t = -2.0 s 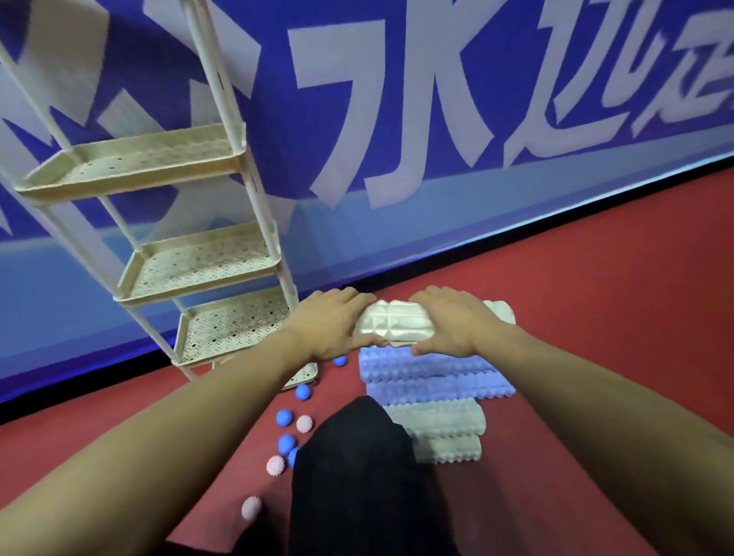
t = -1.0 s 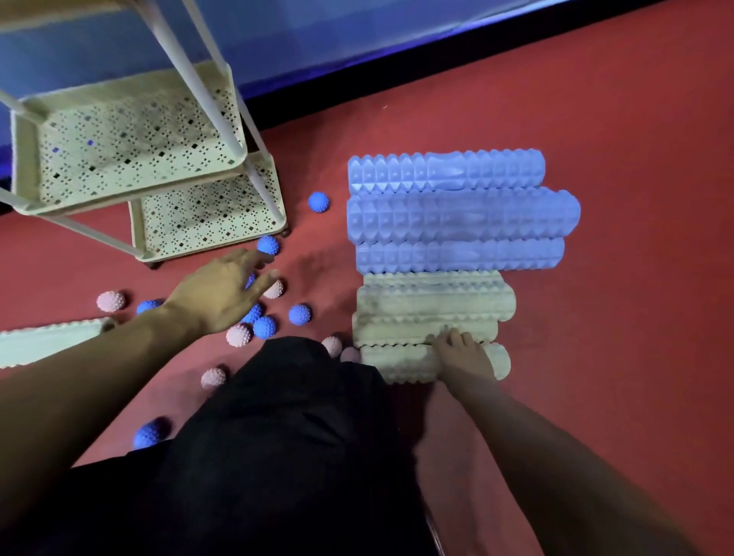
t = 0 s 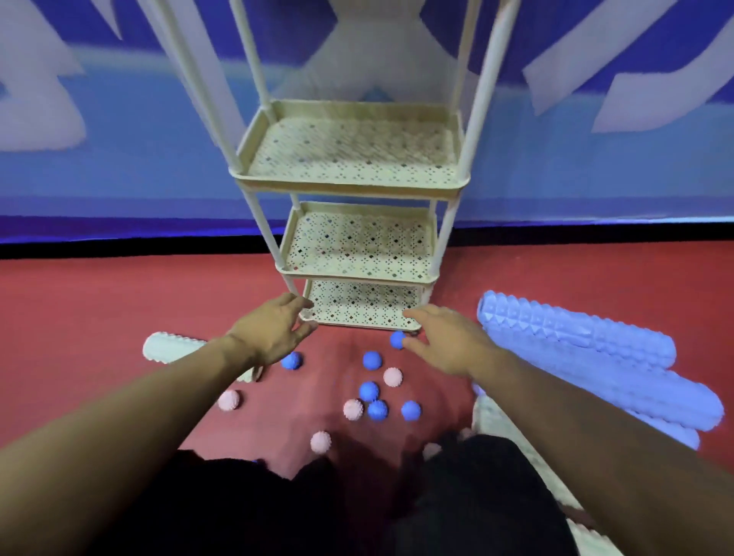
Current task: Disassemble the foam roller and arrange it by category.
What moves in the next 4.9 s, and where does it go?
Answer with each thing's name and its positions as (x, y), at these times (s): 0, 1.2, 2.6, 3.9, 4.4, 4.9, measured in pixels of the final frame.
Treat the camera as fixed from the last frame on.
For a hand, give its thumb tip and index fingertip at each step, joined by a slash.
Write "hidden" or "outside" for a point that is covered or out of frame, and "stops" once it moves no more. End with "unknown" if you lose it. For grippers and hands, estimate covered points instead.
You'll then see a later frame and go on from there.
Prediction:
white foam roller: (195, 353) (186, 354) (590, 388) (556, 498) (564, 492) (564, 492)
left hand: (314, 325)/(309, 307) (210, 342)/(209, 356) (529, 468)/(551, 326) (422, 368)/(413, 359) (448, 386)/(443, 368) (453, 401)/(447, 386)
right hand: (404, 339)/(405, 311) (278, 364)/(286, 352) (677, 527)/(650, 419) (553, 502)/(554, 486) (517, 514)/(521, 507) outside/(483, 551)

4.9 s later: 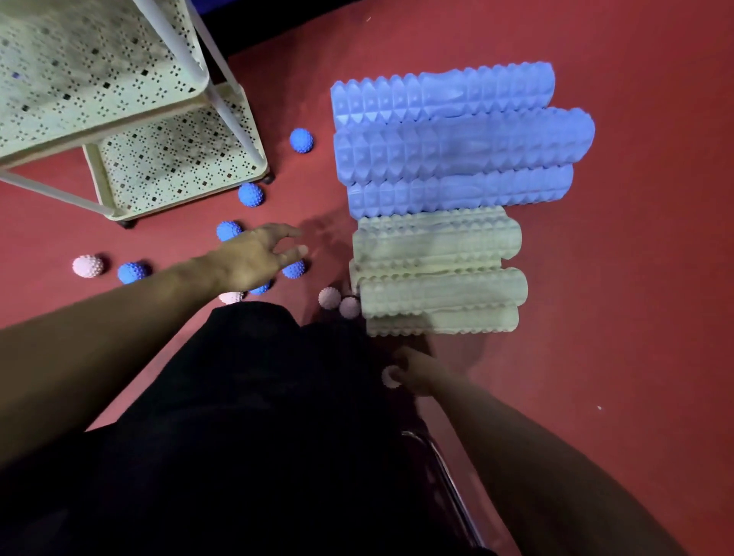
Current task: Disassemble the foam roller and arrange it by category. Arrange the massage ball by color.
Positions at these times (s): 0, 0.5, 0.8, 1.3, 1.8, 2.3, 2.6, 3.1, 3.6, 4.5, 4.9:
pink massage ball: (392, 376) (374, 350) (360, 332) (238, 255) (186, 282) (195, 286) stops
pink massage ball: (329, 298) (329, 298) (329, 298) (329, 298) (329, 298) (313, 292) (262, 257) (269, 263) stops
pink massage ball: (213, 338) (213, 338) (213, 338) (213, 338) (213, 338) (213, 338) (213, 338) (211, 325) (211, 255) (222, 266) (222, 266)
pink massage ball: (350, 307) (350, 307) (350, 307) (350, 307) (350, 307) (350, 307) (350, 307) (350, 307) (327, 305) (198, 227) (198, 227)
blue massage ball: (300, 140) (300, 140) (300, 140) (300, 140) (300, 140) (300, 140) (300, 140) (300, 140) (300, 140) (284, 144) (288, 176)
left hand: (305, 247)/(301, 231) (302, 259)/(305, 252) (301, 250)/(298, 243) (250, 261)/(252, 262) (199, 286)/(186, 280) (202, 290)/(190, 283) (190, 304)/(181, 301) (219, 325)/(204, 319) (216, 257)/(202, 248) (186, 259)/(174, 253) (150, 263)/(127, 253)
right hand: (391, 372)/(397, 356) (382, 373)/(382, 381) (355, 320)/(353, 337) (247, 226)/(233, 245) (282, 285)/(291, 264) (300, 294)/(310, 281) (248, 260)/(261, 247) (280, 275)/(296, 267) (339, 307)/(340, 294) (287, 166)/(287, 128) (298, 181)/(303, 168)

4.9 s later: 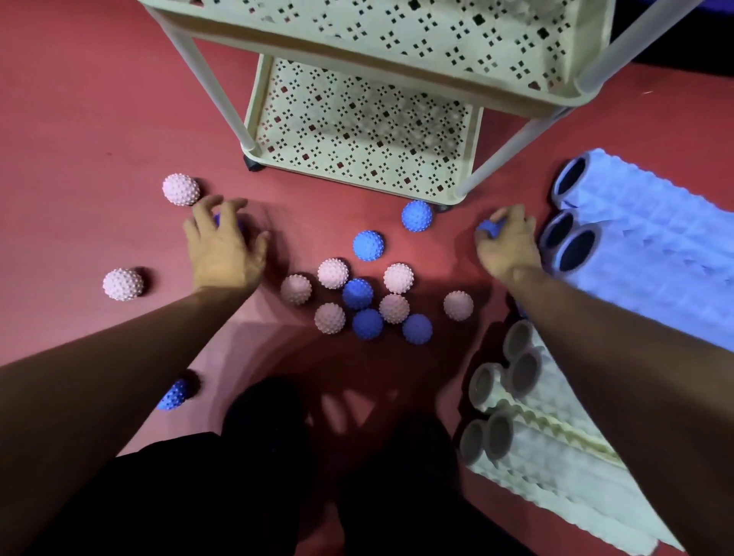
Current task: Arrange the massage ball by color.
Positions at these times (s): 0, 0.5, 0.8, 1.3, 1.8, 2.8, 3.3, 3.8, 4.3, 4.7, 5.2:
pink massage ball: (181, 189) (181, 189) (181, 189) (181, 189) (181, 189) (172, 195) (173, 246) (313, 255) (313, 262) stops
blue massage ball: (490, 230) (444, 272) (422, 262) (427, 267) stops
blue massage ball: (227, 222) (263, 224) (331, 246) (339, 246) (341, 247) stops
blue massage ball: (417, 216) (417, 216) (417, 216) (410, 220) (385, 240) hidden hidden (389, 253) (391, 249) stops
blue massage ball: (368, 244) (368, 244) (368, 244) (368, 244) (369, 265) (360, 264) (363, 261) (370, 265) stops
left hand: (262, 235)/(241, 206) (275, 232)/(256, 210) (338, 245)/(333, 227) (346, 253)/(346, 219) (375, 274)/(373, 261) (184, 210)/(166, 189) (188, 254)/(168, 240) (313, 267)/(310, 246) (251, 228)/(262, 209) (28, 338)/(37, 318) (29, 419)/(17, 399)
right hand: (483, 234)/(494, 222) (447, 267)/(446, 262) (427, 256)/(431, 252) (401, 228)/(401, 210) (405, 261)/(399, 238) (331, 258)/(330, 245) (339, 254)/(338, 245) (374, 251)/(371, 247) (322, 257)/(316, 238) (155, 351)/(153, 317) (161, 419)/(151, 388)

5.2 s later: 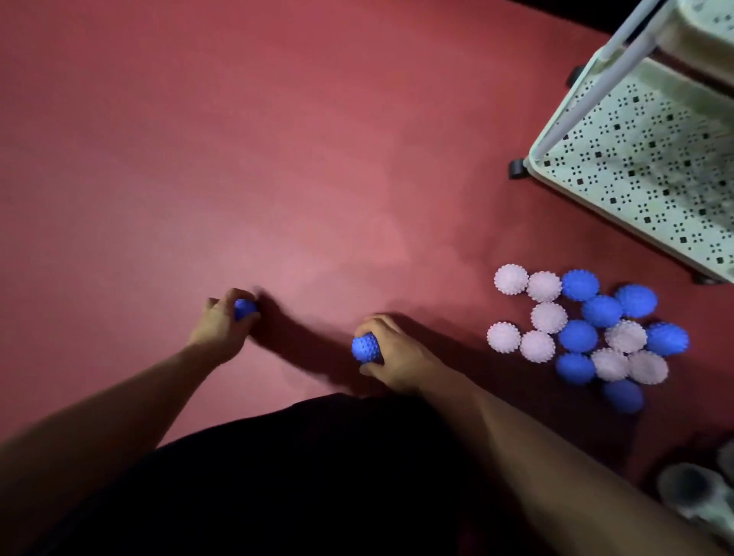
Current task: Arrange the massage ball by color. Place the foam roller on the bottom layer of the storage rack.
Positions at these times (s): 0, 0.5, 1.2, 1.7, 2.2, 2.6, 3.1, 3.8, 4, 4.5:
blue massage ball: (366, 347) (537, 320) (684, 404) (666, 399) (659, 418) stops
blue massage ball: (243, 308) (456, 299) (525, 321) (526, 318) (522, 323) stops
left hand: (257, 322)/(250, 302) (460, 311)/(446, 294) (533, 303)/(514, 315) (534, 309)/(520, 315) (663, 279)/(616, 261) unknown
right hand: (362, 371)/(358, 340) (535, 337)/(529, 308) (684, 406)/(698, 425) (679, 402)/(675, 391) outside unknown

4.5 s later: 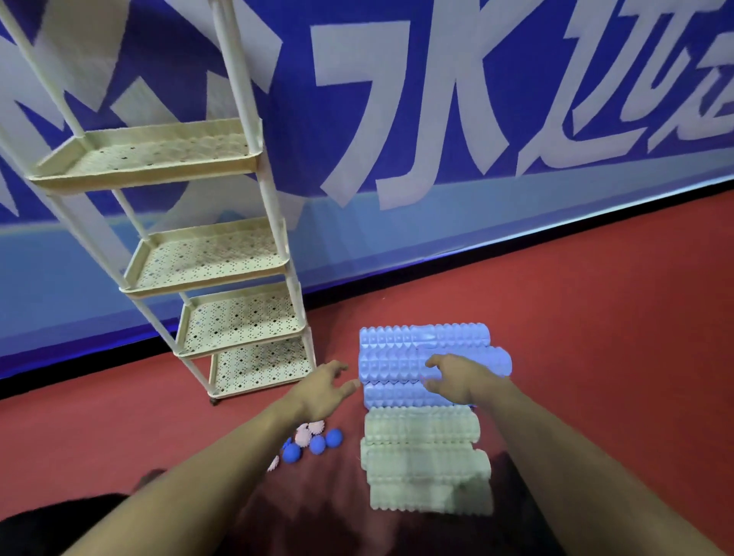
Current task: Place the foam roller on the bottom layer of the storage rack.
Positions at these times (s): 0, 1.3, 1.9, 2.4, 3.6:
blue foam roller: (434, 363) (387, 337) (301, 364) (253, 391) (247, 377)
left hand: (358, 385)/(345, 369) (347, 355)/(333, 342) (264, 432)/(250, 382) (229, 432)/(218, 383) (204, 376)/(194, 369)
right hand: (425, 381)/(430, 362) (366, 352)/(383, 322) (295, 351)/(326, 347) (284, 367)/(286, 383) (266, 404)/(288, 369)

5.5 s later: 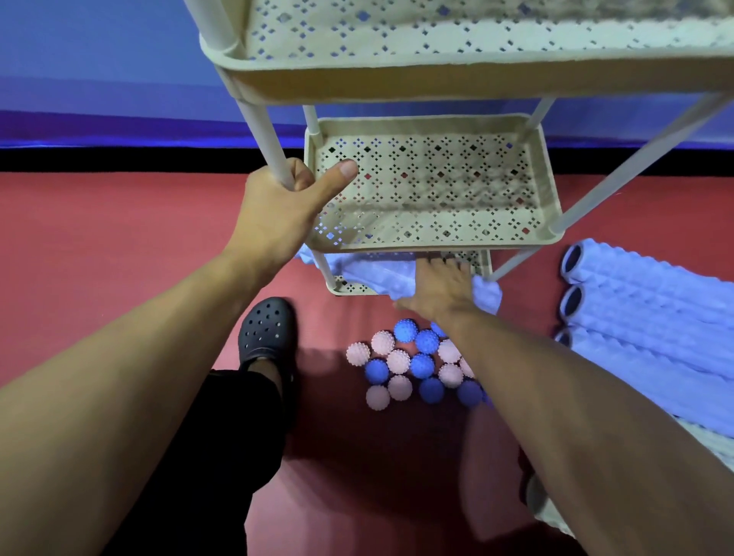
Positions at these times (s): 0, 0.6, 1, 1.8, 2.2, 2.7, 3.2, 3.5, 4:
blue foam roller: (399, 275) (402, 265) (404, 259) (396, 251) stops
blue foam roller: (659, 384) (659, 384) (659, 384) (659, 384) (670, 392) (672, 393) (653, 315) (615, 303) (473, 344)
left hand: (352, 162)/(287, 192) (360, 161)/(287, 191) (359, 169)/(305, 199) (484, 363)/(451, 333) (529, 350)/(500, 335) (526, 354)/(498, 342) (581, 359)/(542, 325) (572, 444)/(490, 347) (498, 483)/(455, 335)

